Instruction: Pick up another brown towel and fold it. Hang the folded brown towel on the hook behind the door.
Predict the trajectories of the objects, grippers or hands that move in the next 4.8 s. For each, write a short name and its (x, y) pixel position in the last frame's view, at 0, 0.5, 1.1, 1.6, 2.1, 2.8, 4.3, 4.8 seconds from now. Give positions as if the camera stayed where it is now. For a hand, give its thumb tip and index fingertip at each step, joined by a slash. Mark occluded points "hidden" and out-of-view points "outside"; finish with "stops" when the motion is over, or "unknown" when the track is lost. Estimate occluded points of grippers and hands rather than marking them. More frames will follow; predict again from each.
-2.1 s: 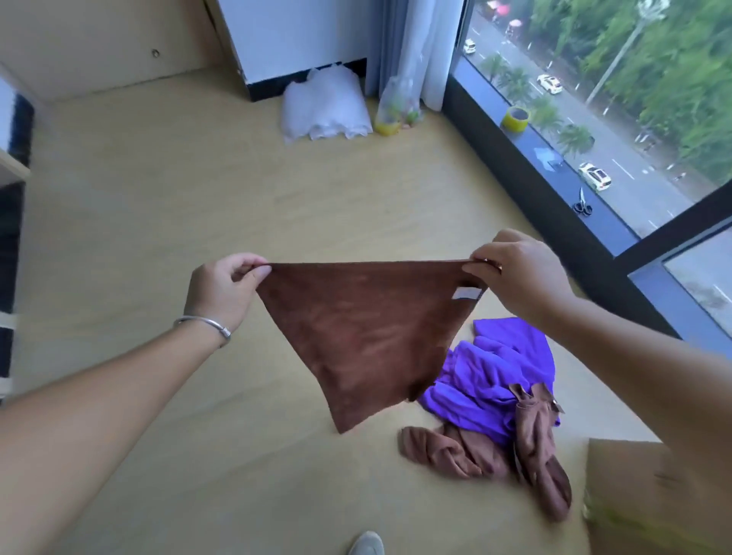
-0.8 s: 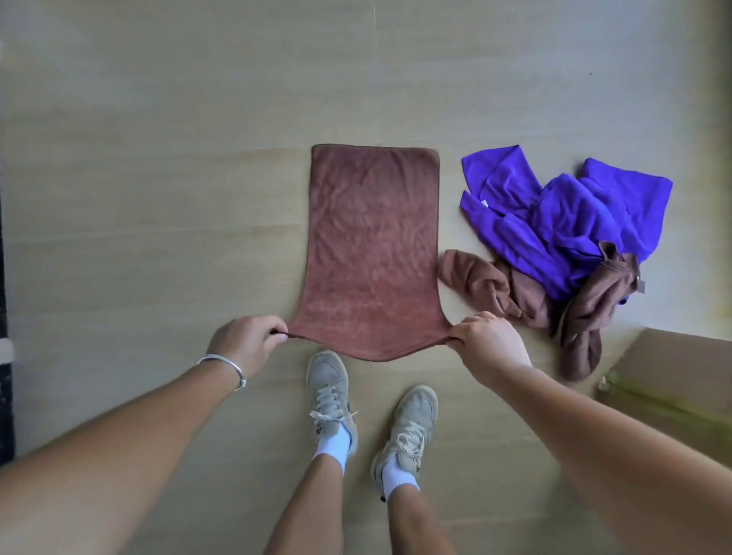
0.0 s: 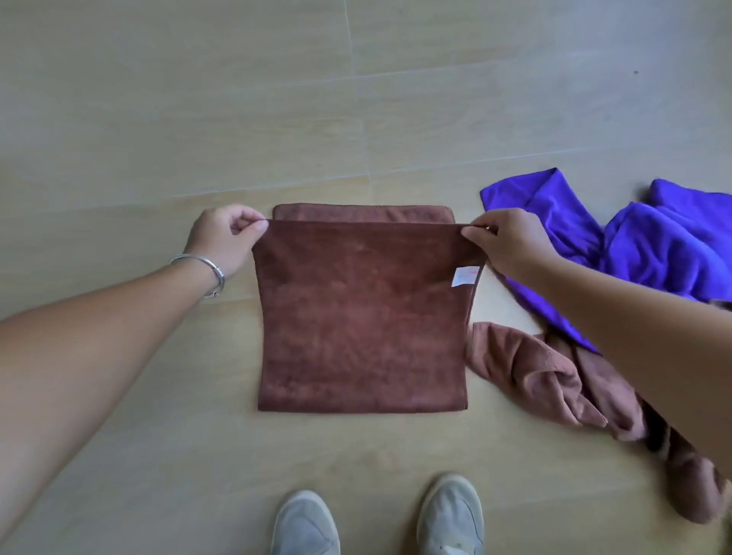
brown towel: (364, 315) (364, 313) (358, 209) (361, 208) (364, 214) hidden hidden hidden
left hand: (264, 224)/(266, 224) (328, 268)/(328, 239) (337, 223)/(329, 180) (321, 309)/(326, 271) (308, 311)/(310, 302) unknown
right hand: (466, 227)/(466, 234) (412, 272)/(410, 242) (382, 207)/(386, 163) (409, 290)/(399, 261) (456, 287)/(438, 266) unknown

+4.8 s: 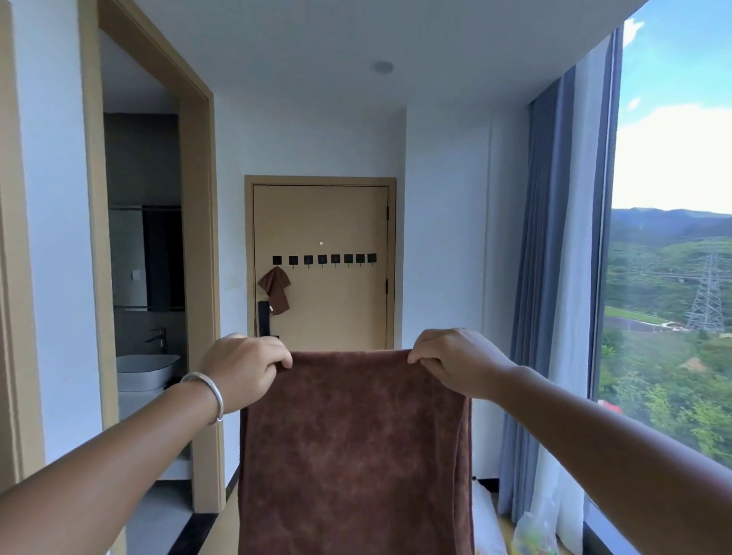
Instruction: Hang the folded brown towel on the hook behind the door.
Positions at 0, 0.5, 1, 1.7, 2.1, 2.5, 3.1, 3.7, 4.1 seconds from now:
brown towel: (356, 455) (376, 354) (339, 328) (307, 303) (313, 295) (310, 289) (290, 283) (293, 277) (293, 275)
left hand: (272, 358)/(289, 366) (310, 314)/(315, 317) (288, 307)/(307, 306) (277, 287)/(289, 288) (284, 282)/(293, 283) (286, 279)/(294, 280) (272, 276)/(284, 276) (276, 270)/(287, 268) (279, 266)/(287, 263)
right hand: (419, 350)/(405, 358) (400, 310)/(394, 313) (369, 295)/(363, 298) (336, 283)/(328, 286) (334, 278)/(328, 280) (330, 277)/(324, 278) (307, 276)/(304, 276) (304, 269)/(297, 267) (302, 263)/(296, 261)

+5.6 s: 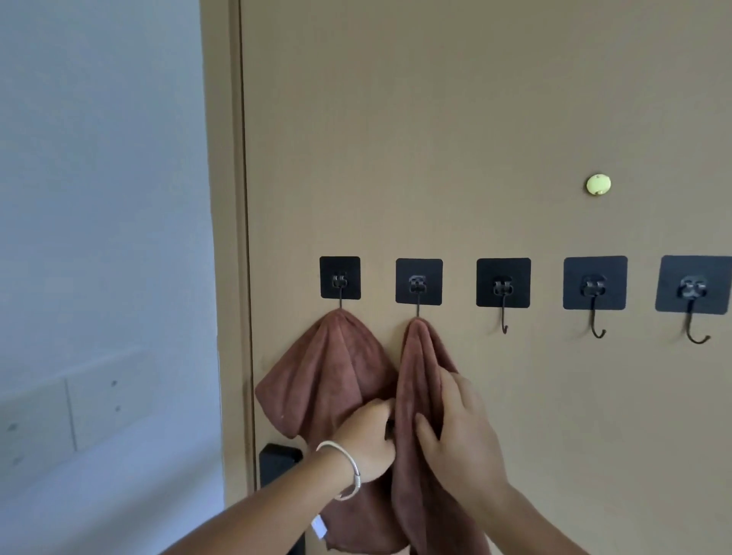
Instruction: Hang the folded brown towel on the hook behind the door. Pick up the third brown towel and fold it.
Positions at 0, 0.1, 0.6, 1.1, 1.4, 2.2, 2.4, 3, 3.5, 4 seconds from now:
brown towel: (421, 446) (421, 447) (403, 416) (403, 416) (403, 416) (403, 416) hidden hidden hidden hidden
left hand: (402, 427)/(420, 405) (389, 437)/(408, 413) (315, 370)/(314, 352) (317, 394)/(316, 376) (419, 388)/(410, 329) outside unknown
right hand: (420, 415)/(431, 364) (416, 422)/(431, 364) (350, 387)/(362, 336) (362, 418)/(354, 372) (457, 432)/(460, 380) outside unknown

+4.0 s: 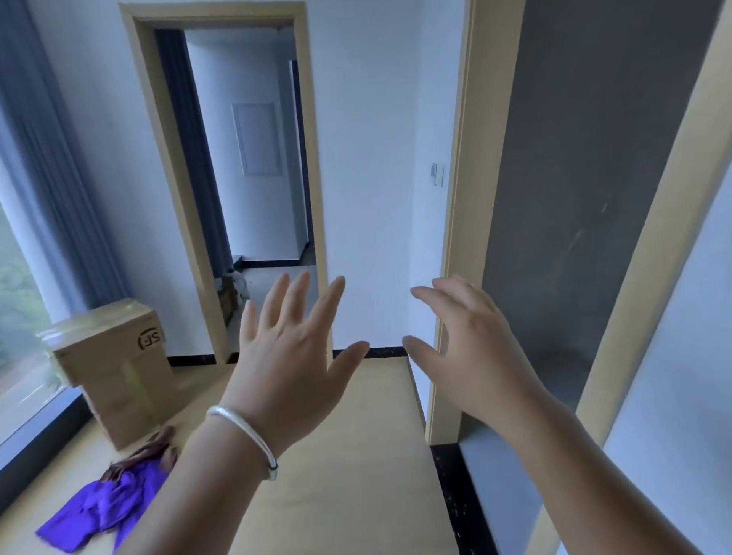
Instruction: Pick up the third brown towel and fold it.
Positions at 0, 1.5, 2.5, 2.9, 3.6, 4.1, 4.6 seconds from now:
left hand: (366, 335)/(336, 265) (365, 208)/(355, 189) (269, 201)/(257, 189) (237, 200)/(221, 189) (167, 226)/(143, 218) (119, 257)/(89, 253) (119, 318)/(92, 321)
right hand: (406, 335)/(412, 286) (378, 212)/(379, 197) (281, 204)/(279, 194) (245, 203)/(239, 194) (175, 228)/(161, 220) (132, 257)/(114, 252) (128, 313)/(110, 313)

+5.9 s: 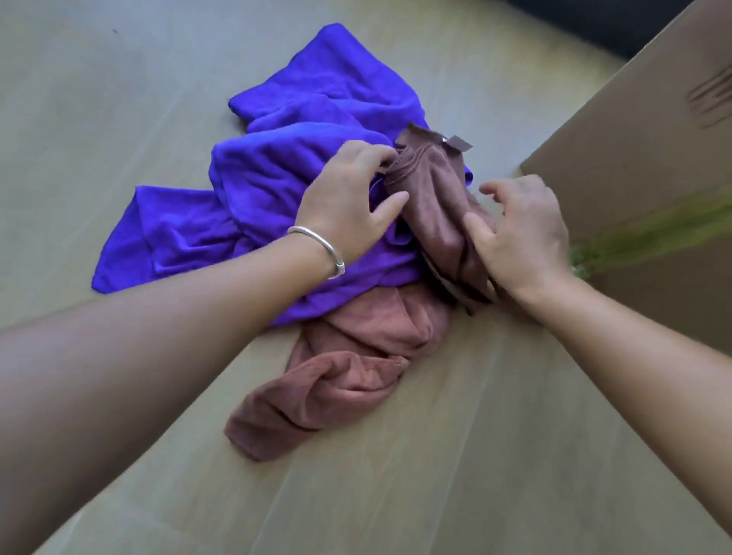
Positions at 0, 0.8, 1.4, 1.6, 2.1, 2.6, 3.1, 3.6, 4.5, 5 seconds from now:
brown towel: (444, 217) (422, 245) (433, 263) (430, 257) hidden hidden hidden hidden hidden hidden
left hand: (403, 194)/(393, 157) (320, 266)/(309, 259) (380, 304)/(376, 296) (365, 279)/(360, 274) unknown
right hand: (468, 214)/(484, 188) (426, 319)/(422, 302) (467, 364)/(460, 343) (501, 365)/(488, 344) unknown

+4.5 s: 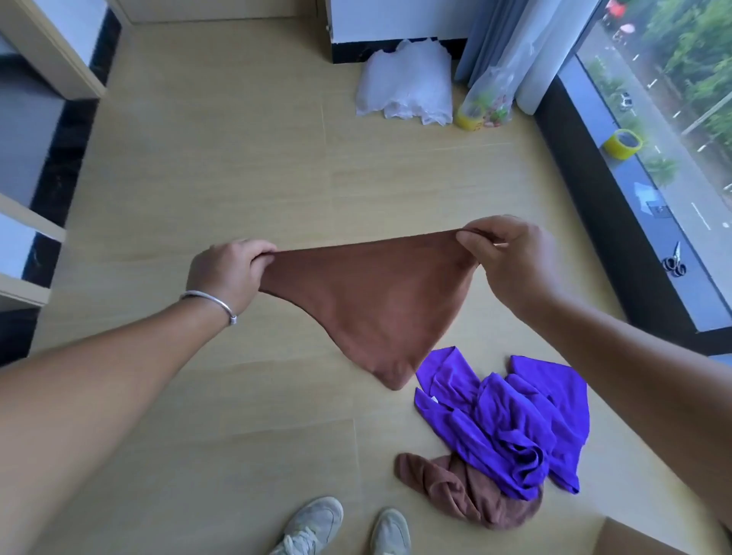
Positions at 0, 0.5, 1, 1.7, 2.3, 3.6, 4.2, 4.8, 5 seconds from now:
brown towel: (383, 298) (316, 304) (283, 497) (320, 553) (330, 501) (324, 453) (314, 461) outside outside
left hand: (269, 256)/(275, 253) (180, 267)/(178, 266) outside (243, 551)/(249, 546) (270, 436)/(271, 435) (286, 535)/(285, 526) (249, 536)/(255, 536) outside outside
right hand: (459, 235)/(458, 236) (442, 253)/(438, 262) outside (396, 548)/(398, 548) (378, 425)/(380, 425) (375, 496)/(368, 494) (374, 488)/(379, 490) outside outside

